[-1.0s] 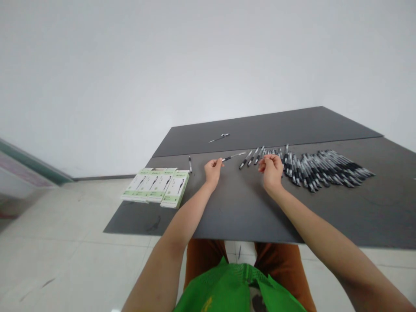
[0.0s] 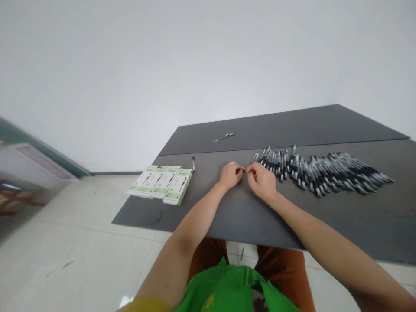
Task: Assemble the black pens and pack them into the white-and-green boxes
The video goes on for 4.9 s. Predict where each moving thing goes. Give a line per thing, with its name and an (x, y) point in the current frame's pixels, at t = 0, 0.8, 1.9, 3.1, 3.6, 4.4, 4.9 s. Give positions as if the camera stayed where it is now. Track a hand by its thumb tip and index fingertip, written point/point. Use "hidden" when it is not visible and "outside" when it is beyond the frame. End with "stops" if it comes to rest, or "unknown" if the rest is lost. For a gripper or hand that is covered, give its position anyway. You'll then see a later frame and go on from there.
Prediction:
clear pen barrel with black grip: (194, 163) hidden (275, 163) (264, 172) (257, 170) (261, 163) (258, 162)
thin pen ink refill: (220, 140) (220, 140) (220, 140) (219, 139) (220, 158) (215, 175) (221, 179)
pen cap with black clip: (231, 135) (231, 135) (231, 135) (231, 140) (233, 162) (239, 177) (239, 177)
left hand: (240, 170)/(245, 169) (204, 162)/(200, 163) (238, 160)/(239, 153) (230, 140)/(233, 138) (230, 161)/(234, 160) (224, 175)/(223, 161) (217, 177)/(218, 179)
right hand: (251, 172)/(246, 172) (249, 176)/(245, 176) (272, 160)/(266, 162) (260, 169)/(259, 171) (255, 170)/(254, 172) (257, 162)/(256, 165) (255, 163)/(255, 167)

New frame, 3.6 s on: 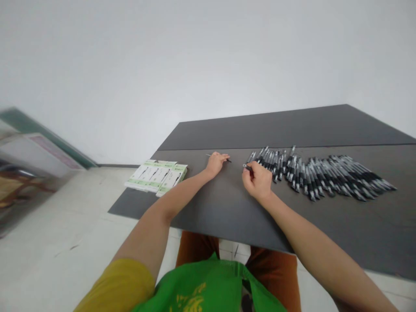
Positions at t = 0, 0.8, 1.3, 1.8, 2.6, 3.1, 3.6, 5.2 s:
thin pen ink refill: (215, 156) (208, 172) (214, 177) (222, 186) (239, 208) (231, 193) (233, 196) (228, 172)
pen cap with black clip: (228, 160) (233, 175) stops
left hand: (225, 159)/(230, 158) (217, 173)/(217, 159) (210, 175)/(212, 177) (220, 170)/(218, 167) (236, 210)/(232, 208) (232, 195)/(225, 192) (245, 220)/(229, 198) (229, 174)/(229, 174)
right hand: (245, 170)/(244, 172) (250, 162)/(249, 164) (248, 162)/(248, 166) (247, 163)/(248, 167) (243, 166)/(245, 171) (247, 164)/(248, 169) (247, 163)/(249, 168) (238, 165)/(240, 166)

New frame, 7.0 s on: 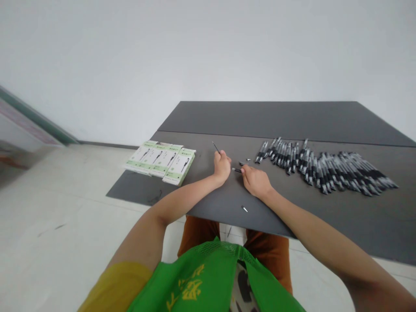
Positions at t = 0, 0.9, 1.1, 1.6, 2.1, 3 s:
thin pen ink refill: (218, 151) (226, 155) (227, 154) (227, 155) (227, 154) (217, 156)
left hand: (222, 148)/(223, 156) (234, 152)/(230, 160) (235, 152)/(231, 159) (236, 152)/(231, 160) (234, 151)/(230, 159) (223, 152)/(224, 158)
right hand: (242, 171)/(243, 174) (245, 171)/(247, 174) (244, 172)/(247, 174) (245, 172)/(248, 175) (242, 171)/(246, 175) (240, 172)/(239, 165)

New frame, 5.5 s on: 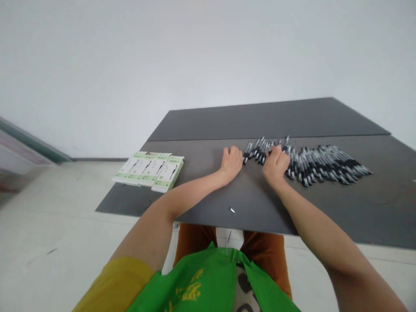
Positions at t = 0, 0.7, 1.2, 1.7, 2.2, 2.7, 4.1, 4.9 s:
clear pen barrel with black grip: (272, 152) (274, 153) (273, 155) (242, 163) (244, 164) (243, 164) (240, 162) (242, 167)
silver pen nose cone: hidden hidden hidden (232, 156) (236, 160) (235, 159) (232, 156) (234, 166)
left hand: (238, 156)/(239, 157) (230, 169)/(231, 168) (228, 172)/(230, 172) (232, 155)/(235, 155) (238, 159)/(239, 161) (236, 157)/(236, 157) (232, 155)/(231, 155) (237, 160)/(235, 165)
right hand: (277, 147)/(264, 155) (286, 142)/(272, 157) (288, 145)/(269, 157) (244, 160)/(244, 169) (246, 161)/(247, 168) (246, 161)/(245, 167) (242, 165)/(239, 161) (244, 168)/(240, 166)

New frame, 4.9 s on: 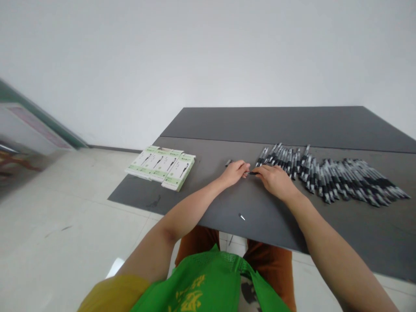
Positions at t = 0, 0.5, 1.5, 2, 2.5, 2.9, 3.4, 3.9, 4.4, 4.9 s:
clear pen barrel with black grip: (255, 173) (258, 170) (257, 172) (262, 179) (258, 169) (280, 163) (270, 166) (267, 164) (269, 170) (263, 174)
pen cap with black clip: (228, 163) (228, 163) (228, 163) (228, 163) (228, 163) (234, 165) (242, 168) (249, 175) (248, 180) (246, 176)
silver pen nose cone: (248, 172) (248, 170) (249, 171) (250, 174) (254, 170) (258, 166) (252, 171) (253, 173) (251, 176) hidden
left hand: (251, 165)/(248, 170) (250, 166)/(249, 167) (249, 170)/(247, 172) (250, 173)/(250, 174) (248, 173)/(249, 174) (223, 154)/(213, 154) (240, 170)/(243, 170) (249, 176)/(249, 180) (245, 177)/(247, 182) (246, 177)/(244, 182)
right hand: (257, 174)/(253, 172) (259, 172)/(254, 169) (258, 173)/(254, 171) (256, 176)/(259, 180) unknown

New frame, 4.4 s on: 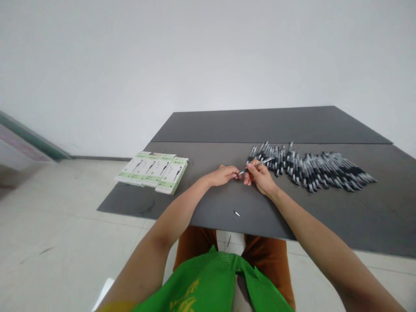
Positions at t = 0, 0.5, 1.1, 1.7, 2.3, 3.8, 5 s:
clear pen barrel with black grip: (257, 166) (252, 170) (267, 160) (261, 164) (255, 169) (242, 152) (247, 153)
pen cap with black clip: (237, 175) (237, 173) (249, 167) (245, 170) (243, 176) hidden hidden
left hand: (237, 175)/(238, 179) (237, 175)/(236, 179) (251, 185)/(246, 177) (241, 167)/(240, 169) (248, 182)/(242, 183) (242, 158)/(238, 156) (241, 164)/(243, 161)
right hand: (247, 164)/(248, 168) (239, 171)/(240, 174) (261, 156)/(256, 165) (251, 161)/(252, 169) (247, 165)/(249, 174) (295, 164)/(294, 165) unknown

